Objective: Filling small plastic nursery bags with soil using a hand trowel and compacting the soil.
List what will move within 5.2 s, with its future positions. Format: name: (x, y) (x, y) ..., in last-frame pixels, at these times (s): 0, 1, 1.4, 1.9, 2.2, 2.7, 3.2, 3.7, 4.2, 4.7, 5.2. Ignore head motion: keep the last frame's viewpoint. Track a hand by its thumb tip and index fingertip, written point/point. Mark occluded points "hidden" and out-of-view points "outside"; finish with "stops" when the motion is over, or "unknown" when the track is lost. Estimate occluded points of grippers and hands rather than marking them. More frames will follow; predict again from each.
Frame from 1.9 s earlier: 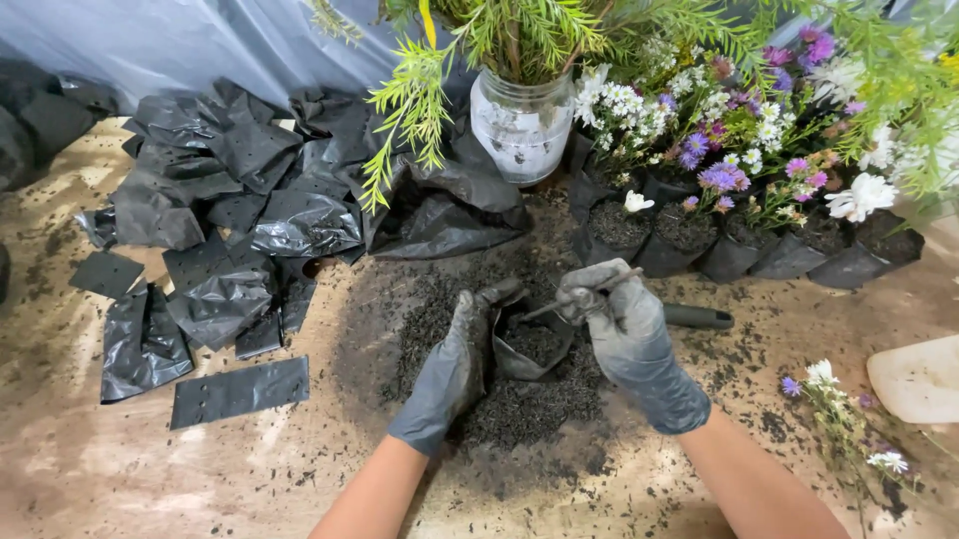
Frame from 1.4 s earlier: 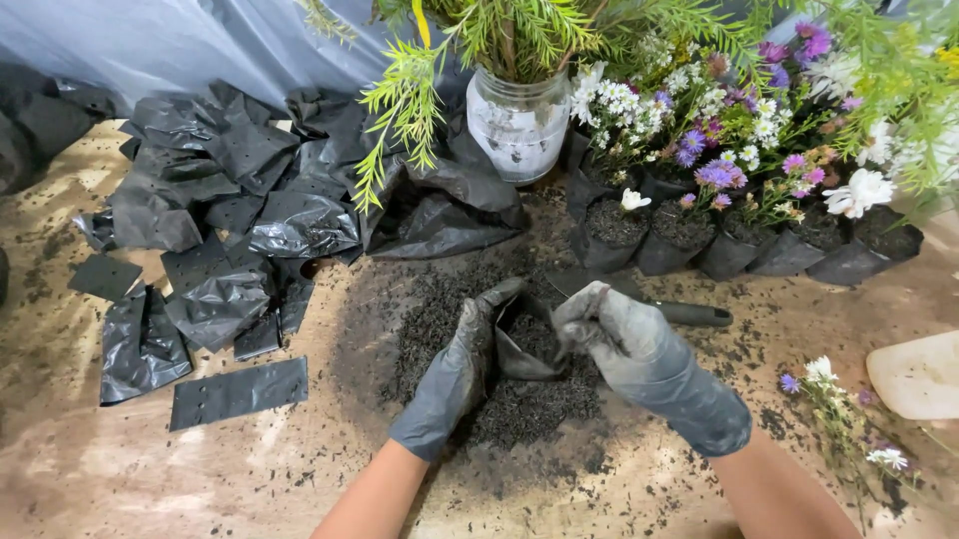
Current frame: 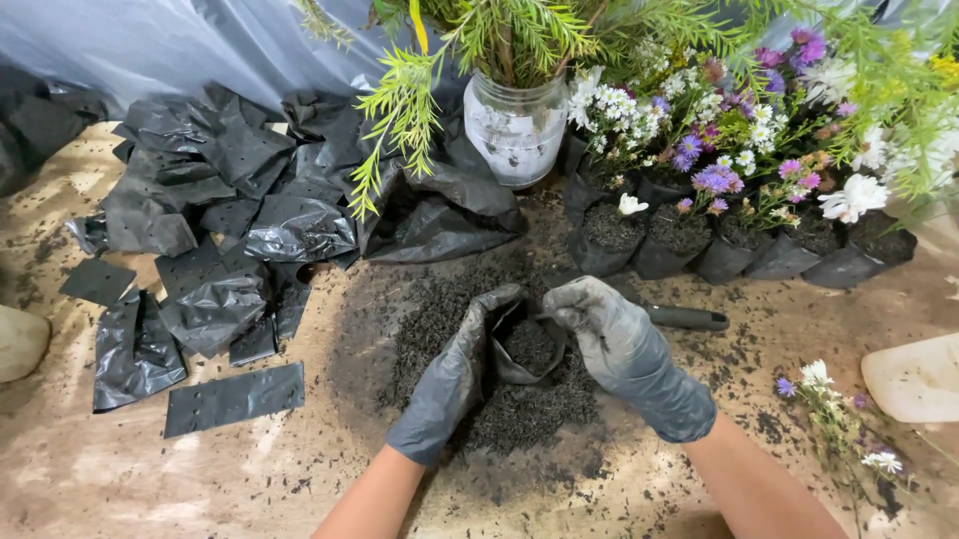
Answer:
thin wooden stick: (557, 313) (564, 328) (575, 314) (581, 319) (609, 360) (642, 410) stops
hand trowel with black handle: (653, 314) (653, 314) (653, 314) (653, 314) (653, 314) (647, 333) (698, 369) (663, 340) (662, 309) (659, 330) (624, 329)
left hand: (488, 288)/(522, 293) (493, 299)/(523, 289) (491, 301)/(522, 288) (489, 322)/(517, 290) (486, 322)/(519, 316) (481, 317)/(517, 308) (478, 317)/(505, 284) (474, 314)/(499, 303) (471, 306)/(517, 293) (475, 312)/(509, 297) (476, 309)/(513, 290)
right hand: (555, 305)/(548, 300) (561, 319)/(546, 314) (578, 302)/(570, 300) (614, 310)/(586, 309) (633, 397)/(601, 354) (681, 336)/(688, 324) (743, 381)/(739, 366) (742, 353)/(715, 319) (743, 319)/(723, 276) (703, 347)/(692, 325) (712, 341)/(708, 308)

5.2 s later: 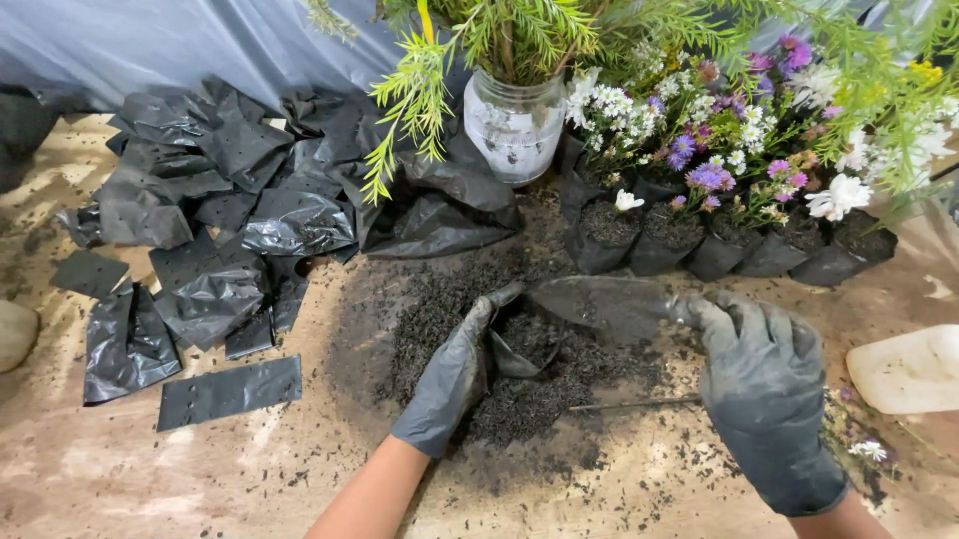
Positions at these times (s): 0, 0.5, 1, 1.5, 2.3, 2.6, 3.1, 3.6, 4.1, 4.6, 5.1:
thin wooden stick: (644, 401) (644, 401) (602, 314) (584, 279) (591, 307) (600, 298) (567, 298) (543, 290) (590, 305) (566, 315) (563, 300)
hand trowel with black handle: (644, 308) (680, 336) stops
left hand: (486, 300)/(520, 283) (485, 304)/(523, 288) (498, 290)/(524, 290) (496, 293)/(524, 294) (499, 295)/(526, 290) (498, 299)/(519, 299) (501, 291)/(526, 291) (502, 287)/(527, 288) (499, 300)/(515, 278) (515, 354)/(516, 345) (511, 353)/(518, 347)
right hand: (714, 334)/(711, 302) (639, 416)/(639, 374) (571, 329)/(572, 311) (560, 285)/(563, 280) (560, 328)/(558, 322) (573, 311)/(567, 307) (543, 313)/(545, 305) (540, 301)/(533, 288) (577, 315)/(575, 308) (551, 336)/(549, 326) (542, 315)/(540, 308)

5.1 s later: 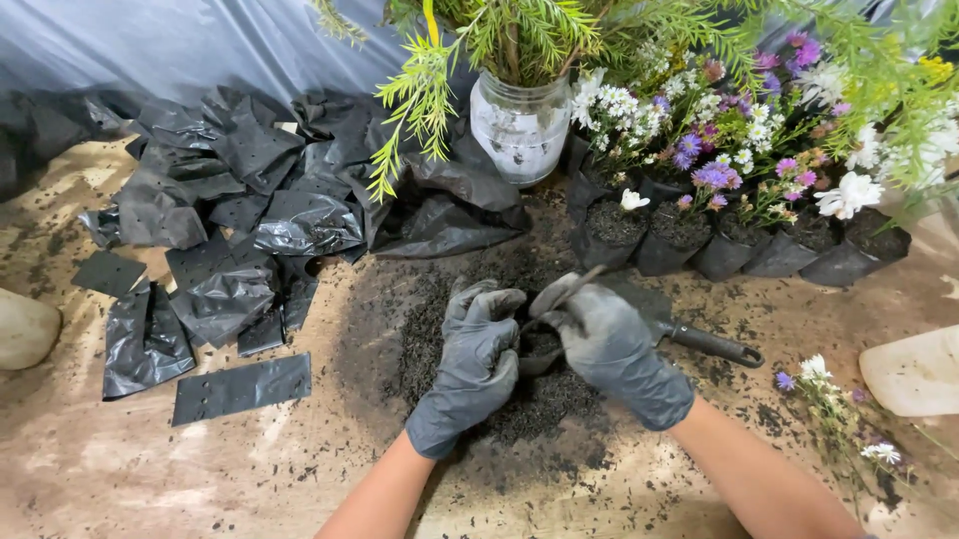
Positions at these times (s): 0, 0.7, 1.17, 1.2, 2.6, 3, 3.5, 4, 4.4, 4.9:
thin wooden stick: (560, 299) (585, 292) (561, 268) (555, 272) (556, 285) (582, 289) (601, 287) (540, 289) (561, 300) (573, 279)
left hand: (510, 352)/(517, 346) (482, 290)/(512, 274) (485, 282)/(527, 314) (488, 283)/(532, 316) (484, 288)/(512, 302) (492, 270)/(518, 287) (499, 279)/(523, 297) (480, 289)/(513, 299) (489, 273)/(523, 286) (486, 288)/(523, 290)
right hand: (541, 315)/(538, 307) (551, 316)/(551, 303) (531, 282)/(532, 283) (529, 282)/(529, 283) (544, 288)/(538, 286) (543, 302)/(546, 300) (568, 302)/(568, 302) (518, 304)/(521, 301) (545, 326)/(547, 309) (557, 292)/(555, 281)

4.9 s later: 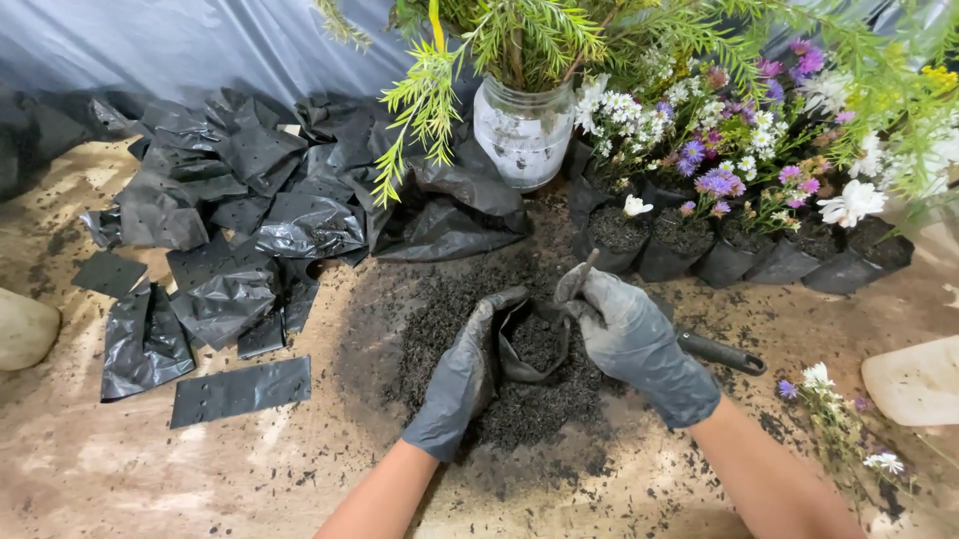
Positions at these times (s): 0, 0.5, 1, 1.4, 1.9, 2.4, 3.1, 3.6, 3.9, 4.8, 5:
thin wooden stick: (578, 286) (584, 302) (597, 297) (724, 300) (656, 433) stops
hand trowel with black handle: (679, 338) (679, 338) (679, 338) (679, 338) (670, 337) (702, 407) (647, 334) (648, 320) (695, 336) (638, 329) (683, 340)
left hand: (491, 294)/(528, 296) (489, 293)/(520, 292) (497, 303)/(522, 292) (487, 299)/(514, 295) (488, 310)/(508, 297) (490, 308)/(517, 293) (483, 310)/(504, 296) (484, 336)/(497, 303) (482, 307)/(509, 295) (479, 305)/(504, 299) (484, 306)/(518, 291)
right hand: (562, 298)/(560, 287) (546, 314)/(552, 316) (563, 307)/(565, 308) (618, 354)/(613, 341) (687, 359)/(701, 327) (745, 424)/(730, 389) (731, 346)/(700, 303) (729, 324)/(692, 290) (742, 352)/(738, 325) (686, 357)/(684, 321) (642, 443)/(630, 395)

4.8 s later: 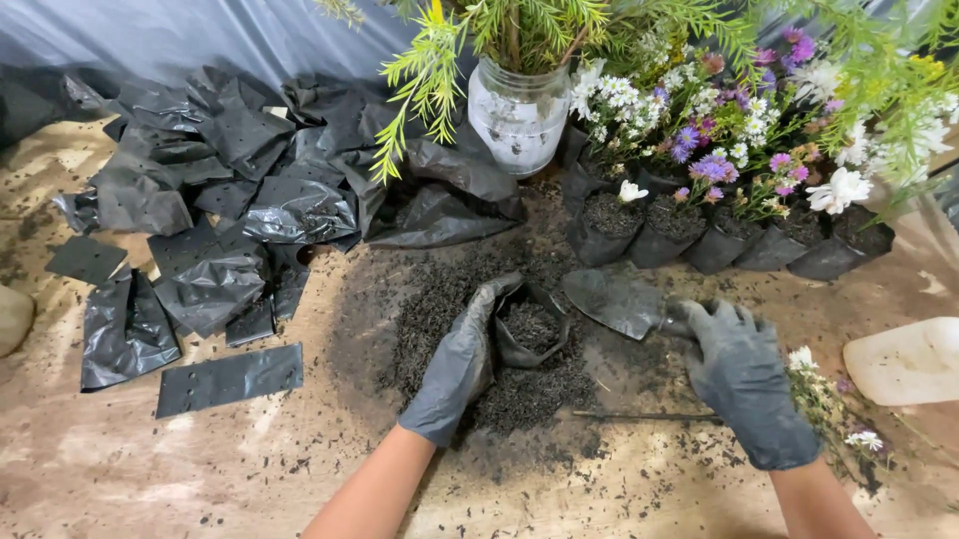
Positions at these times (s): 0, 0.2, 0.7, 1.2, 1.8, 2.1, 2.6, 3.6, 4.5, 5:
thin wooden stick: (652, 416) (652, 416) (693, 288) (584, 298) (591, 285) (576, 278) (560, 295) (573, 304) (626, 279) (578, 279)
hand trowel with black handle: (649, 313) (701, 316) stops
small open black nursery bag with soil: (530, 326) (529, 326) (535, 327) (538, 327) (537, 329) (543, 328) (533, 332) (539, 320) (554, 319) (543, 317)
left hand: (483, 292)/(506, 286) (488, 292)/(521, 278) (490, 291)/(512, 300) (499, 272)/(535, 281) (486, 291)/(527, 277) (493, 270)/(527, 302) (478, 285)/(512, 299) (514, 317)/(512, 283) (531, 349)/(535, 324) (506, 309)/(517, 265)
right hand: (684, 343)/(682, 308) (640, 428)/(628, 381) (681, 309)/(713, 271) (569, 293)/(568, 280) (584, 293)/(581, 271) (559, 280)/(563, 274) (543, 300)/(546, 293) (573, 310)/(569, 295) (584, 287)/(583, 278) (566, 281)/(571, 267)

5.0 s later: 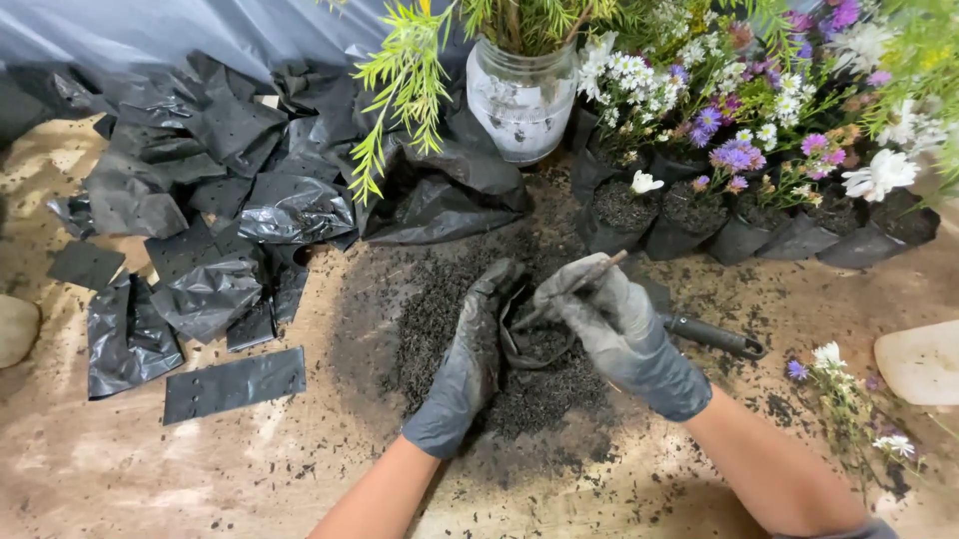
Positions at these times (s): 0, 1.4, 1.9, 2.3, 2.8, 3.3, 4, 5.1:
thin wooden stick: (571, 290) (572, 298) (581, 308) (580, 302) (596, 297) (589, 285) (558, 301) (620, 388)
left hand: (495, 322)/(508, 273) (482, 289)/(510, 277) (488, 293)/(514, 283) (494, 280)/(513, 284) (505, 326)/(515, 302) (516, 354)/(516, 345) (457, 292)/(503, 267) (487, 300)/(512, 290)
right hand: (559, 293)/(564, 279) (551, 292)/(554, 292) (568, 298)/(571, 296) (549, 312)/(555, 311) (568, 301)/(569, 294) (577, 284)/(579, 280) (537, 305)/(545, 294) (647, 407)/(620, 359)

